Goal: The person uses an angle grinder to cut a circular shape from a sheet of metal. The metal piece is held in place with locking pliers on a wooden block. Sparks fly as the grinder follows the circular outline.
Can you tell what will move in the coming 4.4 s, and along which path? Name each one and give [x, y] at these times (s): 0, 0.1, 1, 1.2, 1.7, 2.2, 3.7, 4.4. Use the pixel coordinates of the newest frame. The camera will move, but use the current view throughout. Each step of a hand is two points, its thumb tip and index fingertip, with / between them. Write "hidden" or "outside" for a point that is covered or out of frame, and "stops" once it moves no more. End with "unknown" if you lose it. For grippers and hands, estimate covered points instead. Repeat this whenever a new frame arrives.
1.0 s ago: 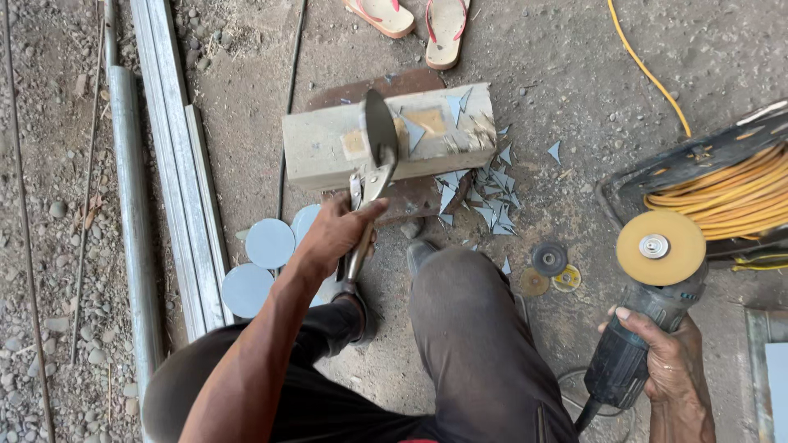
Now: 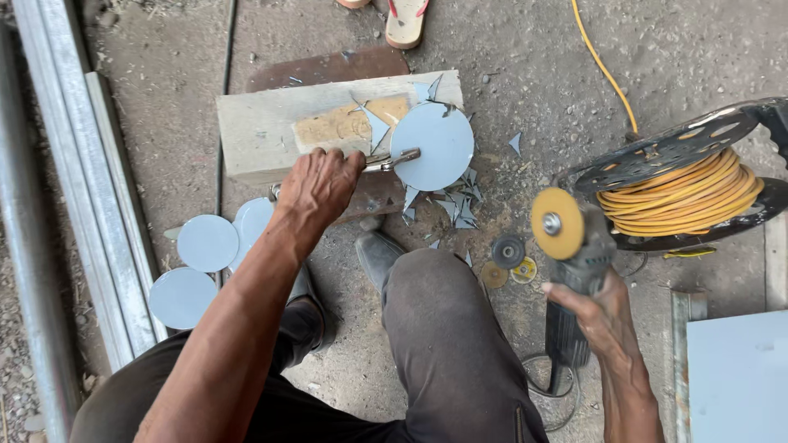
angle grinder with yellow disc: [576, 268] [572, 248] [544, 154] [530, 140] [554, 120] [524, 114] [536, 153] [537, 152]
locking pliers: [369, 166] [370, 170] [379, 189] stops
notched round metal sheet: [432, 146] [434, 147] [443, 156] [443, 157] [446, 154] [444, 156] stops
left hand: [346, 166]/[345, 162] [353, 175]/[347, 175] [364, 190]/[359, 194] [360, 186]/[361, 192] [390, 196]/[361, 194] [392, 193]/[360, 194] [392, 193]/[356, 197] [376, 179]/[358, 186]
right hand: [549, 289]/[561, 257] [545, 274]/[565, 231] [542, 189]/[575, 138] [532, 173]/[555, 120] [561, 168]/[586, 106] [543, 158]/[551, 97] [529, 192]/[549, 145] [531, 194]/[573, 131]

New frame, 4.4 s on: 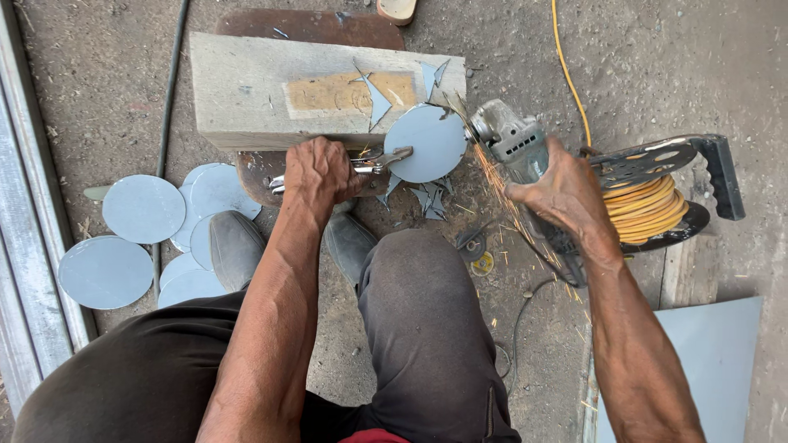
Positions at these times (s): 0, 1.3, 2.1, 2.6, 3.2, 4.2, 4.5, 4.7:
angle grinder with yellow disc: [520, 153] [497, 194] [501, 141] [489, 135] [498, 197] [520, 262] [517, 256] [523, 241]
locking pliers: [358, 166] [355, 175] [363, 178] [364, 178] [367, 179] [221, 126] [326, 132] [364, 97]
notched round metal sheet: [425, 144] [416, 143] [421, 147] [421, 148] [423, 146] [305, 114] [403, 144] [422, 128]
left hand: [357, 159]/[335, 164] [361, 181]/[331, 182] [374, 183]/[343, 179] [376, 185]/[343, 190] [384, 186]/[342, 183] [241, 153]/[189, 169] [306, 143]/[284, 134] [351, 85]/[325, 79]
right hand: [511, 192]/[553, 137] [478, 215]/[500, 180] [502, 179]/[533, 130] [496, 178]/[524, 134] [481, 221]/[514, 197] [499, 271]/[514, 246] [498, 268]/[509, 243] [501, 258]/[513, 232]

